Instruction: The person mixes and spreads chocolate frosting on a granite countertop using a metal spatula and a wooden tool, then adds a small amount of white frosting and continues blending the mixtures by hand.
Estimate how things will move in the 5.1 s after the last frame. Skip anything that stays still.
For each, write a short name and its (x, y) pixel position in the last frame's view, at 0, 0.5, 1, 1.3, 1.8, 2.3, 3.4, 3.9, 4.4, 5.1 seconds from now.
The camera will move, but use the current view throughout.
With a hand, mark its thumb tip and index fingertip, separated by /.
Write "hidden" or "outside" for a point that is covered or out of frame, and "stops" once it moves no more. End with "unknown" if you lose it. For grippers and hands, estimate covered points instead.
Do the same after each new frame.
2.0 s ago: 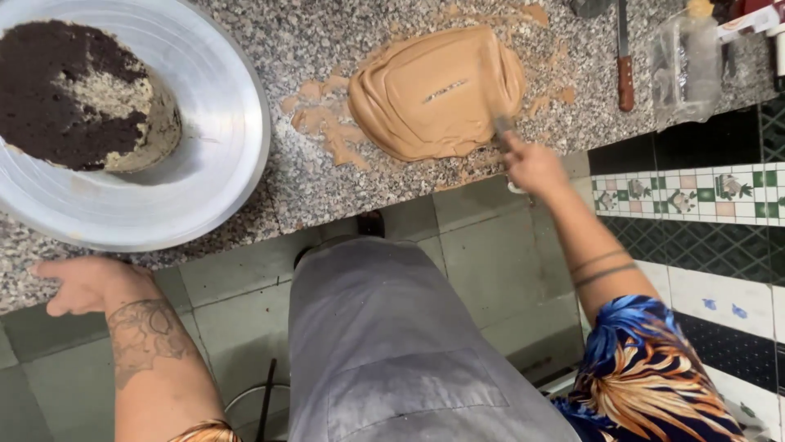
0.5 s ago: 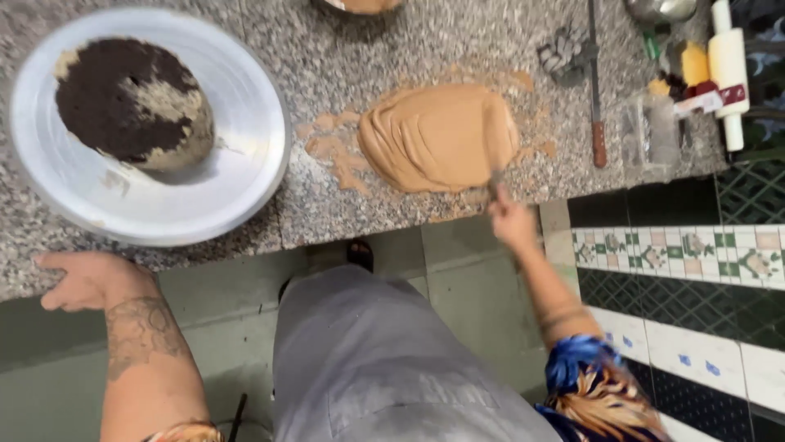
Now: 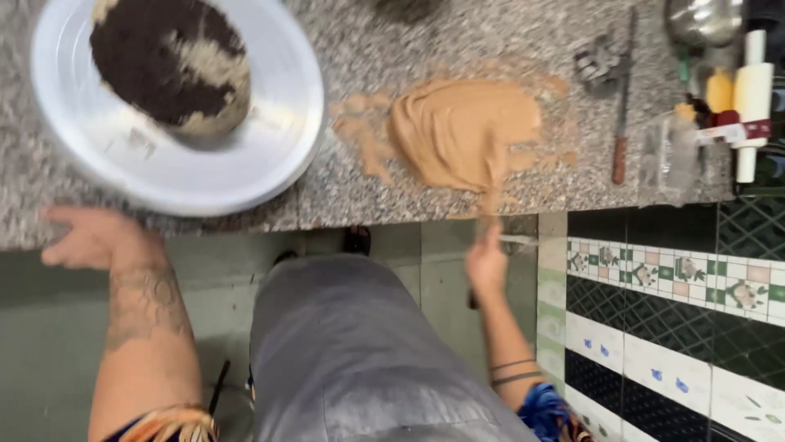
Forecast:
metal spatula with black handle: (488, 215) (419, 241) (492, 188) (517, 152) (487, 182) (455, 203) (461, 191) (496, 136) (451, 170) (460, 294)
left hand: (40, 213)/(59, 238) (44, 209)/(64, 235) (40, 226)/(64, 229) (227, 291)/(251, 304) (244, 259)/(252, 268) (238, 297)/(232, 309) (234, 300)/(240, 314) (277, 297)/(275, 307) (265, 301)/(269, 310) (255, 264)/(247, 269)
right hand: (481, 236)/(498, 213) (429, 256)/(431, 226) (499, 213)/(496, 205) (517, 184)/(528, 159) (504, 215)/(501, 190) (460, 250)/(472, 221) (464, 224)/(466, 196) (509, 165)/(502, 147) (492, 201)/(475, 178) (450, 335)/(462, 312)

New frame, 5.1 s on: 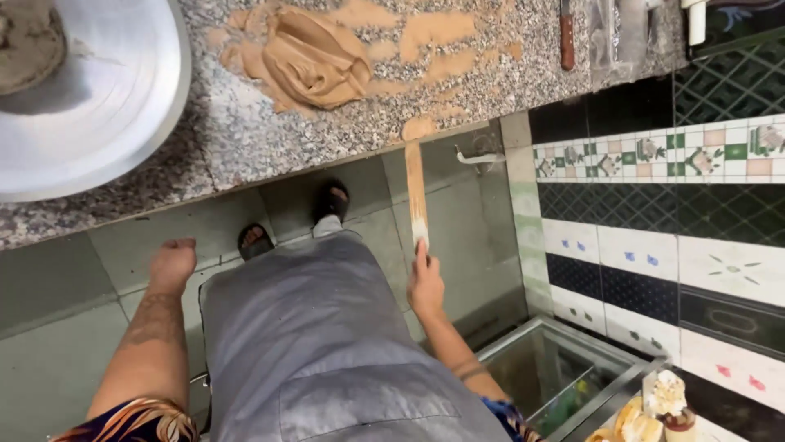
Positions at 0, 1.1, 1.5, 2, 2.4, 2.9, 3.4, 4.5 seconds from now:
metal spatula with black handle: (418, 221) (439, 207) (636, 193) (454, 106) (520, 103) (538, 36) (530, 30) (517, 54)
grey checked cloth: outside outside outside outside outside outside (561, 4) (446, 320)
left hand: (192, 239)/(187, 246) (253, 268)/(248, 277) (236, 249)/(233, 256) (296, 290)/(294, 294) (425, 190)/(408, 181) outside outside (437, 324)/(422, 318)
right hand: (417, 264)/(424, 239) (457, 239)/(462, 245) (529, 232)/(543, 218) (461, 189)/(467, 164) (525, 160)/(537, 132) (569, 88)/(589, 52) (577, 80)/(592, 52) (526, 94)/(520, 92)

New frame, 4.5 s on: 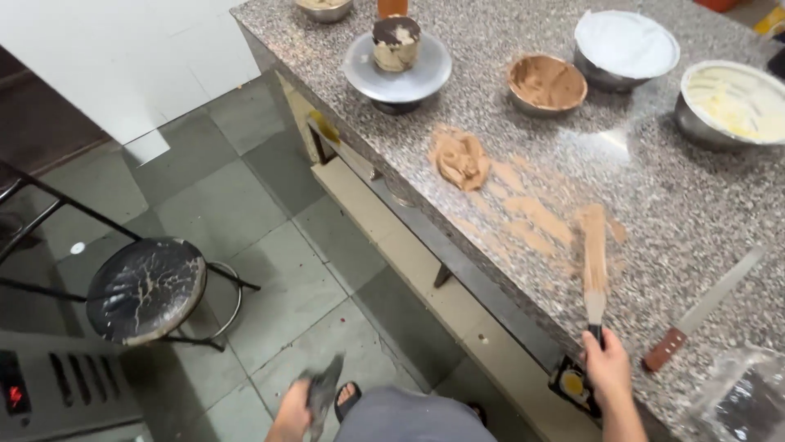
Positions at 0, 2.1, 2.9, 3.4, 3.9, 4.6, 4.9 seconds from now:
metal spatula with black handle: (595, 289) (600, 295) (529, 276) (534, 331) (496, 233) (455, 249) (441, 245)
grey checked cloth: (323, 395) (331, 21) stops
left hand: (317, 377)/(320, 360) (310, 138)/(296, 135) (330, 164)/(319, 165) (327, 170)/(320, 175) (331, 180)/(326, 186) (318, 186)/(307, 193) (343, 170)/(338, 177)
right hand: (581, 330)/(580, 329) (567, 297)/(578, 296) (507, 298)/(521, 303) (491, 339)/(502, 347) (444, 255)/(464, 253) (407, 265)/(421, 267) (410, 261)/(404, 260)

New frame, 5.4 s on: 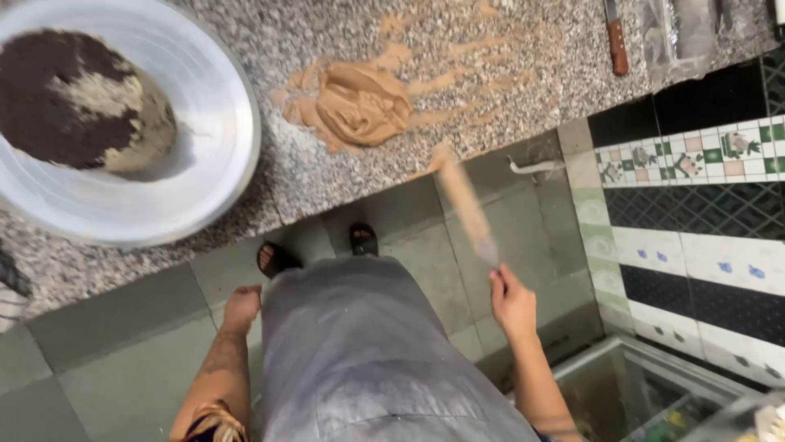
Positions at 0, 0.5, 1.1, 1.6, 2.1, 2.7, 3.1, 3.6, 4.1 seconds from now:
metal spatula with black handle: (476, 227) (563, 239) (378, 158) (451, 162) (442, 155) (409, 195) (474, 137) (487, 211) (483, 223)
left hand: (259, 287)/(259, 293) (265, 279)/(260, 285) (239, 306)/(245, 317) (236, 310)/(242, 318) (241, 287)/(247, 287) (231, 323)/(237, 328) (245, 293)/(250, 295) (286, 283)/(288, 287) (304, 263)/(308, 269)
right hand: (494, 285)/(497, 279) (478, 247)/(478, 249) (403, 209)/(403, 174) (459, 211)/(463, 184) (443, 183)/(451, 154) (435, 219)/(426, 193) (488, 179)/(489, 154) (489, 264)/(493, 240) (512, 251)/(510, 229)

